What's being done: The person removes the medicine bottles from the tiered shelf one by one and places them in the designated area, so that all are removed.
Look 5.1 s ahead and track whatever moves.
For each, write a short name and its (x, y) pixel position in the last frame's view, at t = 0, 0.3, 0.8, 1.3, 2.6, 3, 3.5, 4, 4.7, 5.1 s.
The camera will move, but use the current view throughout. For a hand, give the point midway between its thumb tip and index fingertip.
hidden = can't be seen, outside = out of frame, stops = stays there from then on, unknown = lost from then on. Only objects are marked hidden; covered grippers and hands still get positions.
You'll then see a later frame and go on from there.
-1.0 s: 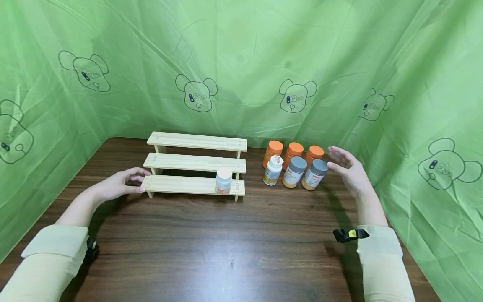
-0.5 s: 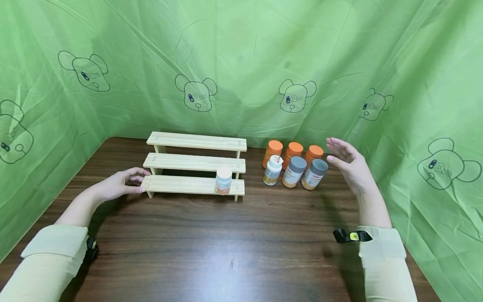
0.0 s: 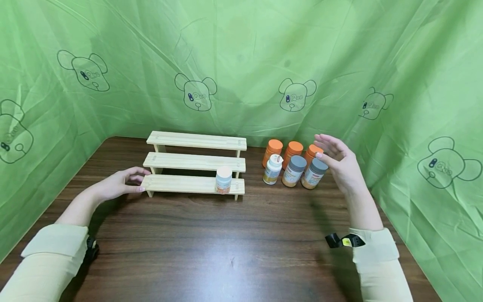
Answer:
small white medicine bottle with pale blue and orange label: (223, 180) (223, 180) (223, 180) (223, 180) (223, 180) (223, 180) (223, 180) (224, 180) (232, 178) (243, 179)
right hand: (319, 145) (311, 145) (291, 150) (267, 159) (229, 171) (224, 172) (221, 172) (222, 173) (231, 170) (242, 171)

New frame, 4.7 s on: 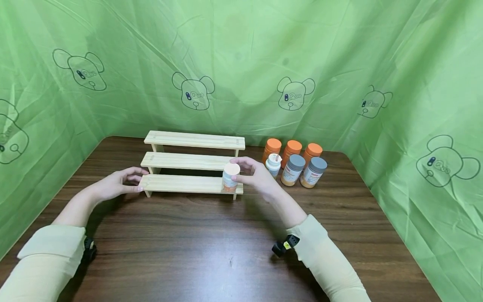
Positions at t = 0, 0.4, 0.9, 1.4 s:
small white medicine bottle with pale blue and orange label: (230, 178) (241, 179) (256, 181) (268, 186)
right hand: (229, 170) (241, 171) (257, 175) (269, 180)

